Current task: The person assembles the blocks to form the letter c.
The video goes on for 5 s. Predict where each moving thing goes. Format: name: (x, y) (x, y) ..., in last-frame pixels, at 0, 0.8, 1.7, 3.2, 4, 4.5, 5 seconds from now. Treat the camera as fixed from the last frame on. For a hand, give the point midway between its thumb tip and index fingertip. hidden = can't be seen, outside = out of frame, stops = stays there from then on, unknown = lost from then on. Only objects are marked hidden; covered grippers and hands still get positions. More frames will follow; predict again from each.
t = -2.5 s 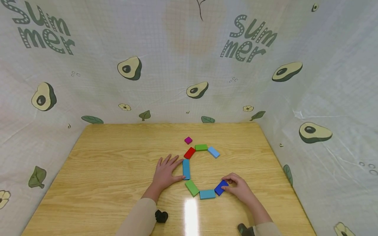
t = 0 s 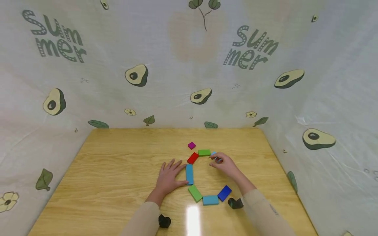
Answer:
small magenta block: (191, 146) (191, 146) (191, 145) (202, 150) (217, 160) (226, 169) (232, 177)
right hand: (211, 163) (197, 150) (190, 148) (202, 151) (217, 162) (227, 172) (233, 181)

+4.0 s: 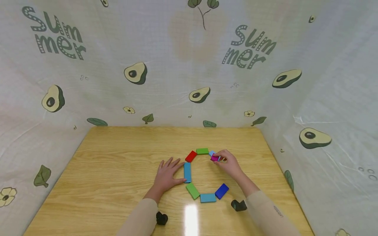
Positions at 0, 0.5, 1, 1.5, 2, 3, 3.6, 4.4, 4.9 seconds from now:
small magenta block: (215, 159) (223, 167) (229, 175) (230, 179) (229, 180) stops
right hand: (215, 161) (224, 170) (230, 179) (232, 184) stops

